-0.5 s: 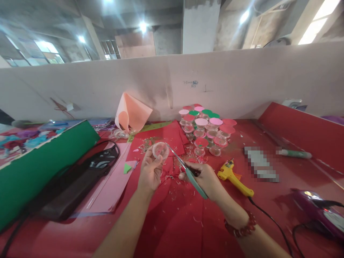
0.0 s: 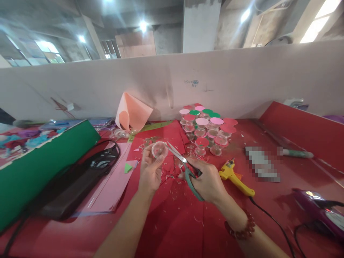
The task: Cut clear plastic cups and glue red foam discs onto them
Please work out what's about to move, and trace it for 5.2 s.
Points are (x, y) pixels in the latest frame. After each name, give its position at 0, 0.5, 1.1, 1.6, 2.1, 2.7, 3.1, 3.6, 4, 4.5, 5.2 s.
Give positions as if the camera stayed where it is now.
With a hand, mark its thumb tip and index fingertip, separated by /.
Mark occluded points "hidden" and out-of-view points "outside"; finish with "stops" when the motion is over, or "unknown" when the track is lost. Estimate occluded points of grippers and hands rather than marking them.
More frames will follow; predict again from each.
small clear plastic cup: (160, 150) (162, 151) (163, 152) (169, 154) (165, 152) (167, 153) (168, 153) (168, 153) (163, 150) stops
green-handled scissors: (186, 165) (185, 166) (187, 166) (195, 157) (188, 161) (194, 158) (189, 166) (189, 158) (189, 160) (188, 162) (191, 160)
left hand: (164, 155)/(155, 147) (167, 156)/(157, 147) (168, 157)/(159, 148) (168, 156)/(166, 148) (163, 153)/(163, 147) (162, 152)/(163, 144) (160, 151)/(165, 147) (171, 159)/(167, 147) (163, 155)/(160, 146) (162, 155)/(159, 144) (162, 155)/(160, 142)
right hand: (185, 173)/(183, 161) (183, 174)/(181, 170) (183, 174)/(181, 170) (193, 165)/(191, 154) (190, 170)/(187, 157) (191, 164)/(191, 163) (193, 172)/(192, 168) (190, 169)/(191, 155) (189, 168)/(189, 156) (193, 170)/(186, 157) (192, 167)/(190, 165)

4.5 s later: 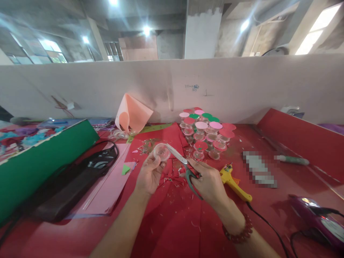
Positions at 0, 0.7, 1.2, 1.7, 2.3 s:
right hand: (191, 173)/(185, 160) (191, 171)/(188, 168) (186, 174)/(187, 161) (186, 175)/(183, 162) (180, 177)/(181, 179)

